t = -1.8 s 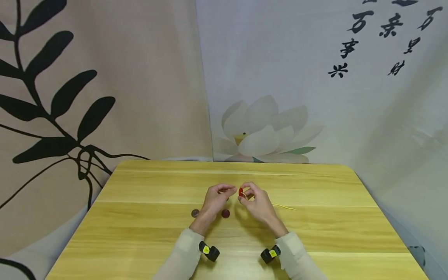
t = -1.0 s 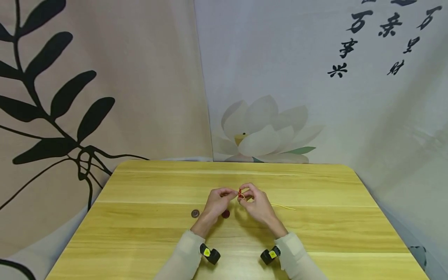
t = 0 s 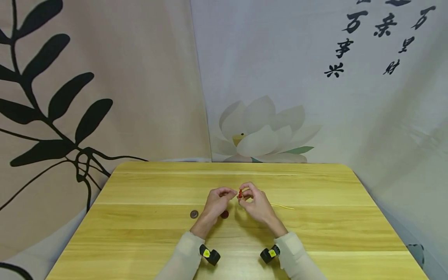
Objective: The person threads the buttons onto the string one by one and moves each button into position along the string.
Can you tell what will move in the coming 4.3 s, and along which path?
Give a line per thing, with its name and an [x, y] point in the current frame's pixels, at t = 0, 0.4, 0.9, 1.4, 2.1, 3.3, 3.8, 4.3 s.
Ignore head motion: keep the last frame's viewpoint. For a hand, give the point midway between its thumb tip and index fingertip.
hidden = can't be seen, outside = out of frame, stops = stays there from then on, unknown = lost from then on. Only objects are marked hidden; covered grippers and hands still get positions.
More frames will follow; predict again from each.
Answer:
red button: [241, 194] [242, 194] [243, 194] [244, 194] [247, 195] [256, 198] [259, 199] [262, 200]
right hand: [235, 195] [237, 196] [238, 196] [239, 196] [242, 196] [251, 199] [253, 201] [257, 201]

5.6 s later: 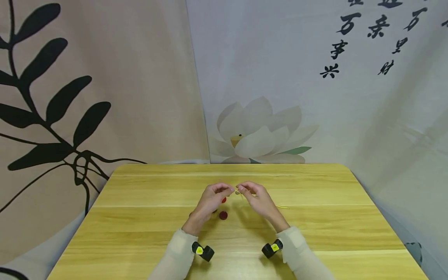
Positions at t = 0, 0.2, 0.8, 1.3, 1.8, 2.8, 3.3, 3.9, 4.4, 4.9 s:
yellow string: [242, 193] [242, 193] [245, 195] [246, 195] [252, 201] [253, 206] [258, 211] [258, 211] [258, 211] [253, 206]
left hand: [229, 189] [229, 189] [228, 190] [224, 189] [212, 188] [217, 194] [217, 195] stops
right hand: [234, 187] [233, 189] [233, 193] [236, 191] [241, 190] [248, 192] [250, 192] [251, 192] [250, 191] [247, 189]

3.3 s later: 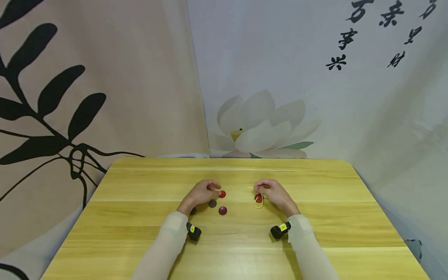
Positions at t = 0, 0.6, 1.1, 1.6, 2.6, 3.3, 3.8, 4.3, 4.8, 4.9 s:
red button: [222, 194] [222, 195] [222, 196] [222, 196] [224, 185] [230, 183] [230, 182] [232, 183] stops
yellow string: [258, 207] [258, 207] [258, 207] [253, 202] [249, 195] [248, 190] stops
left hand: [217, 190] [217, 194] [216, 195] [216, 193] [218, 184] [222, 182] [224, 182] [226, 183] stops
right hand: [250, 188] [251, 188] [250, 187] [248, 185] [238, 187] stops

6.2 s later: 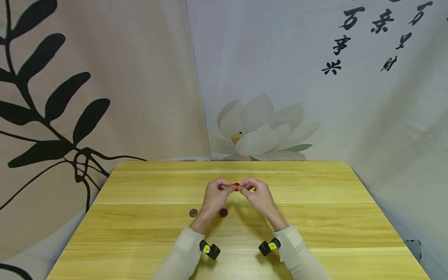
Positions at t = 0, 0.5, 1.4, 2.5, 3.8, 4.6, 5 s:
red button: [237, 187] [238, 187] [239, 188] [240, 189] [250, 191] [254, 194] [253, 194]
right hand: [235, 188] [233, 188] [233, 189] [234, 190] [245, 192] [248, 195] [248, 195]

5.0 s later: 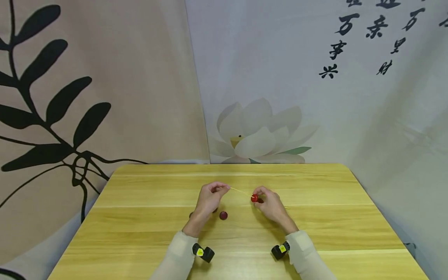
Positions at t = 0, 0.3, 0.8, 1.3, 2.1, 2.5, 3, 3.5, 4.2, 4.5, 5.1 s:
yellow string: [246, 194] [245, 195] [246, 197] [244, 196] [243, 196] [239, 196] [239, 195] [240, 196] [243, 196] [248, 199] [255, 204]
left hand: [224, 187] [224, 187] [224, 186] [222, 185] [223, 187] [221, 188] [222, 190] [222, 192] [215, 192] [200, 194] [191, 208]
right hand: [249, 200] [249, 202] [250, 204] [250, 204] [248, 202] [234, 195] [228, 194] [229, 196] [233, 192] [238, 190] [247, 189]

